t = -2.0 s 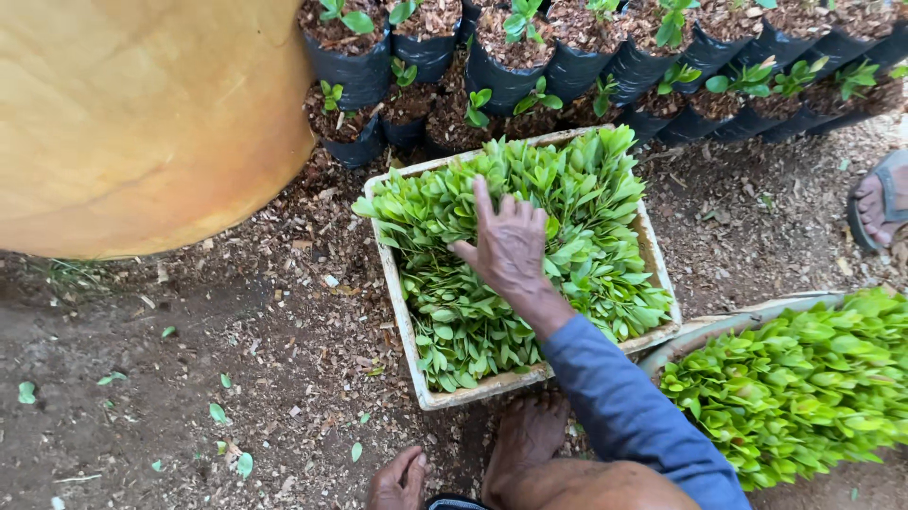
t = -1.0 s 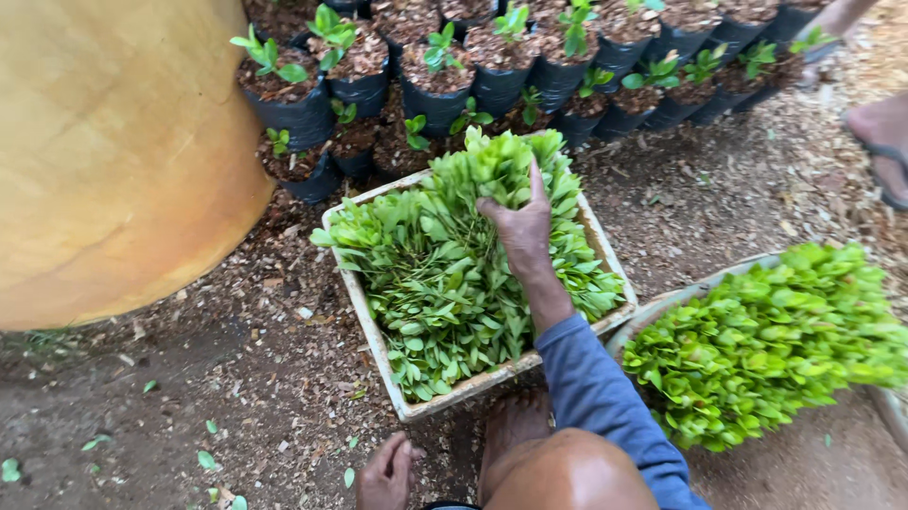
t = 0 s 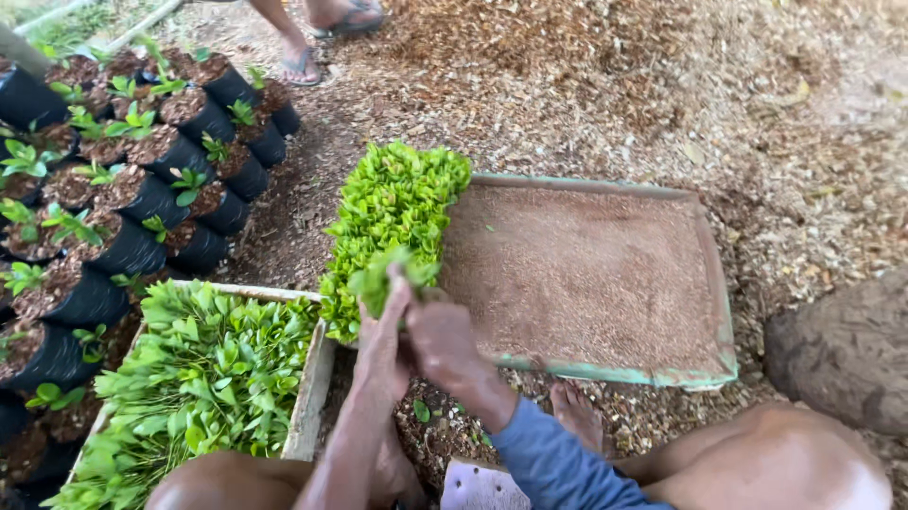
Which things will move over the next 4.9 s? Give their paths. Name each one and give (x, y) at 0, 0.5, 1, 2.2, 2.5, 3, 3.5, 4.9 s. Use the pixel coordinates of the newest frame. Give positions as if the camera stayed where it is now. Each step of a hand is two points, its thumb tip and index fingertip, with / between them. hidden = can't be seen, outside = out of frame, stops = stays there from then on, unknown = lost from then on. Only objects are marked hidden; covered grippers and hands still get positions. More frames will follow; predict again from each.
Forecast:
bunch of green leafy cuttings: (394, 283) (395, 309) (400, 312) (394, 301) (365, 302) (431, 311) (420, 313) (419, 303)
left hand: (422, 254)/(370, 268) (387, 302)/(401, 301) (426, 296)/(429, 298) (407, 290)/(413, 290) (384, 292)/(384, 290) (460, 325)/(459, 317) (455, 311)/(450, 315) (437, 312)/(443, 312)
right hand: (411, 328)/(408, 320) (405, 342)/(389, 284) (435, 319)/(428, 286) (461, 359)/(460, 346) (479, 374)/(482, 386) (466, 340)/(467, 316) (448, 341)/(440, 313) (484, 308)/(485, 296)

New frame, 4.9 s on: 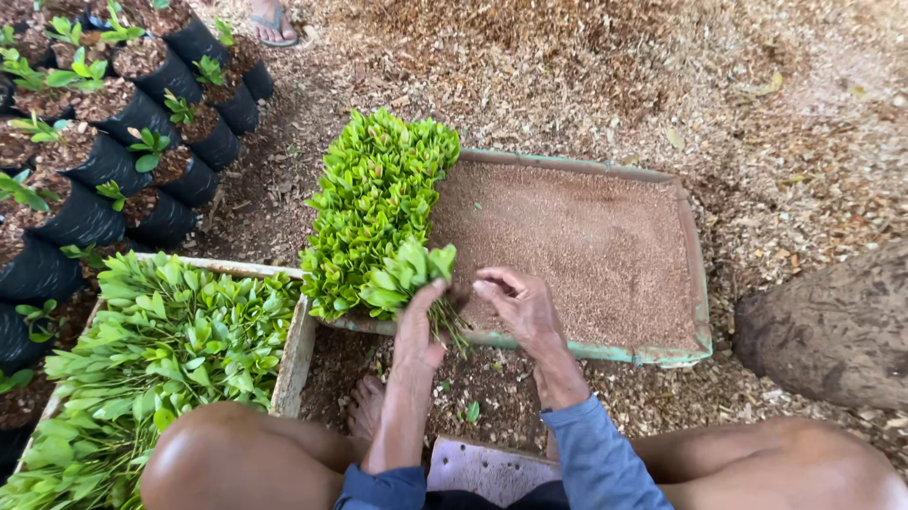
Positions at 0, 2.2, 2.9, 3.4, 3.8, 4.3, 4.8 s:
bunch of green leafy cuttings: (411, 282) (446, 311) (407, 265) (398, 261) (393, 265) (439, 301) (437, 301)
green leafy cutting: hidden hidden hidden (445, 233) (464, 199) (450, 149) (446, 149)
left hand: (431, 292)/(435, 292) (479, 358)/(470, 361) (440, 266)/(438, 266) (431, 251)/(395, 252) (425, 264)/(424, 263) (473, 300)/(438, 287) (472, 301)/(440, 288)
right hand: (479, 287)/(480, 276) (451, 161)/(451, 169) (462, 185)/(463, 195) (446, 247)/(445, 248) (464, 214)/(461, 206) (449, 159)/(445, 154) (443, 162)/(437, 150)

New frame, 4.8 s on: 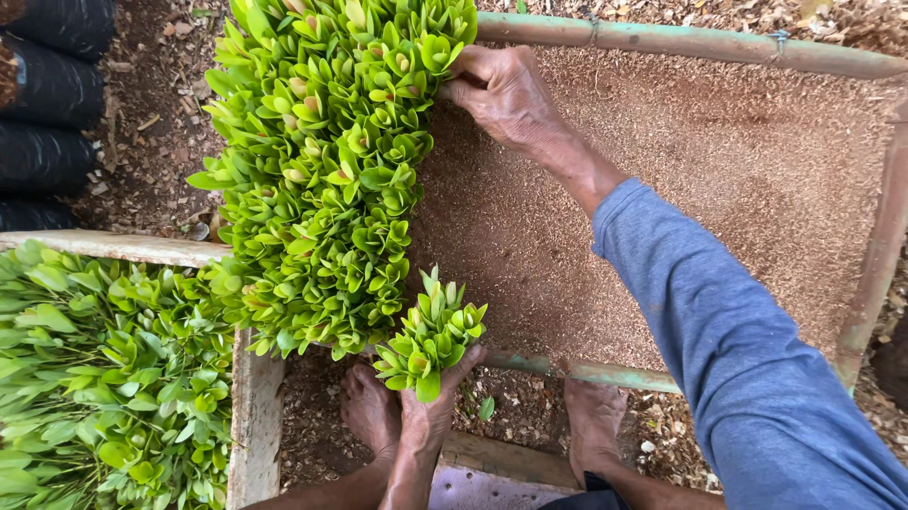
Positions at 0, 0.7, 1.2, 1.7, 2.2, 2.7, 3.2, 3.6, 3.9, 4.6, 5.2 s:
bunch of green leafy cuttings: (430, 341) (401, 336) (363, 333) (372, 338) (442, 370) (439, 366) (436, 365) (419, 372) (267, 485) (331, 430) (335, 433)
green leafy cutting: hidden hidden (398, 313) (459, 242) (451, 68) (420, 73) (422, 82) (422, 82) hidden hidden hidden
green leafy cutting: hidden hidden hidden (454, 344) (423, 324) (423, 324) (423, 324) (423, 324) (423, 324) (474, 101) (429, 96)
left hand: (481, 350)/(437, 308) (451, 351)/(453, 333) (422, 349)/(353, 307) (436, 338)/(420, 322) (473, 373)/(428, 327) (484, 378)/(426, 323) (478, 377)/(424, 325) (471, 385)/(444, 347) (353, 479)/(353, 456) (392, 437)/(393, 413) (396, 435)/(402, 410)
right hand: (433, 89)/(420, 66) (457, 90)/(455, 100) (439, 342)/(439, 354) (473, 293)/(461, 294) (446, 101)/(455, 110) (453, 90)/(454, 118) (445, 98)/(457, 118) (441, 125)/(454, 124) (439, 125)/(442, 112) (456, 129)/(458, 118) (437, 111)/(463, 138)

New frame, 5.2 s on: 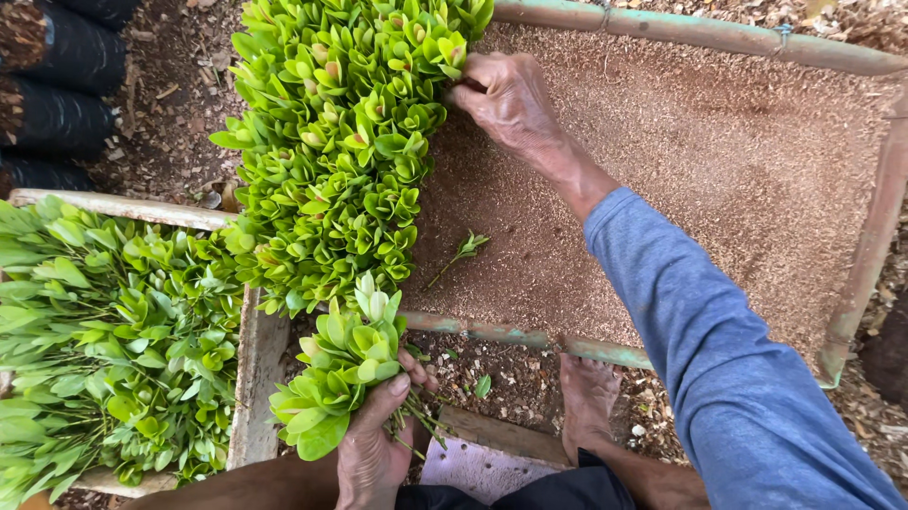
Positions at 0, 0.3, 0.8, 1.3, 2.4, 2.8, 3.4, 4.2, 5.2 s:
bunch of green leafy cuttings: (345, 378) (349, 373) (358, 371) (355, 370) (358, 367) (358, 367) (368, 363) (374, 362) (377, 360)
thin cutting with small leaves: (464, 252) (464, 252) (464, 252) (464, 252) (434, 206) (487, 113) (443, 79) (439, 73) hidden
left hand: (402, 383)/(409, 363) (408, 383)/(412, 364) (417, 388)/(422, 368) (416, 382)/(422, 369) (417, 378)/(416, 356) (418, 377)/(421, 359) (426, 376)/(432, 360) (431, 376)/(436, 362) (436, 374)/(436, 355)
right hand: (454, 84)/(477, 111) (461, 80)/(476, 107) (456, 102)/(475, 112) (473, 102)/(466, 109) (449, 227)/(471, 213) (490, 141)/(481, 135) (449, 98)/(458, 107) (448, 90)/(456, 102) (467, 112)/(469, 125)

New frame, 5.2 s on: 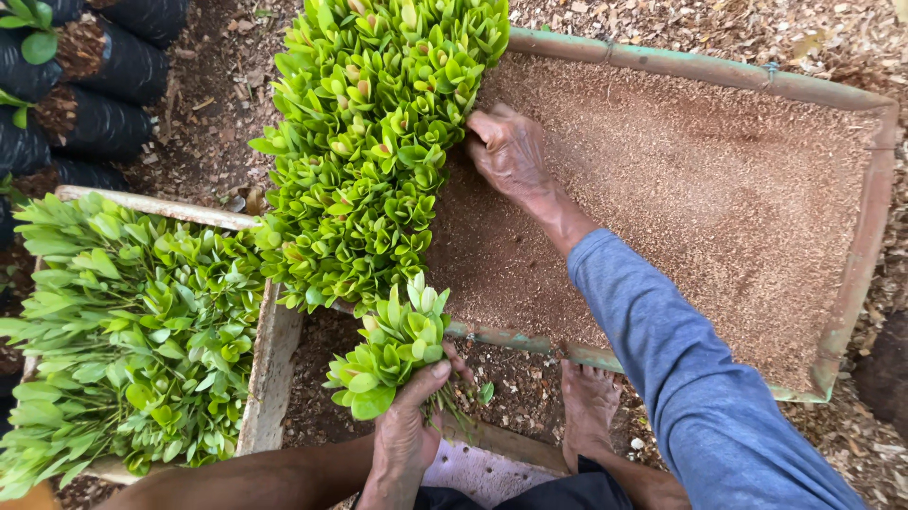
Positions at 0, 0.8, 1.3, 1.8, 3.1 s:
bunch of green leafy cuttings: (393, 351) (337, 336) (367, 334) stops
green leafy cutting: hidden hidden (486, 107) (457, 113) hidden
left hand: (448, 367)/(448, 350) (400, 334)/(372, 303) (425, 340)/(386, 304) (425, 338)/(405, 314) (411, 344)/(420, 321)
right hand: (483, 130)/(484, 142) (422, 340)/(419, 331) (483, 149)/(485, 148) (466, 137)/(468, 140) (460, 158)/(474, 167)

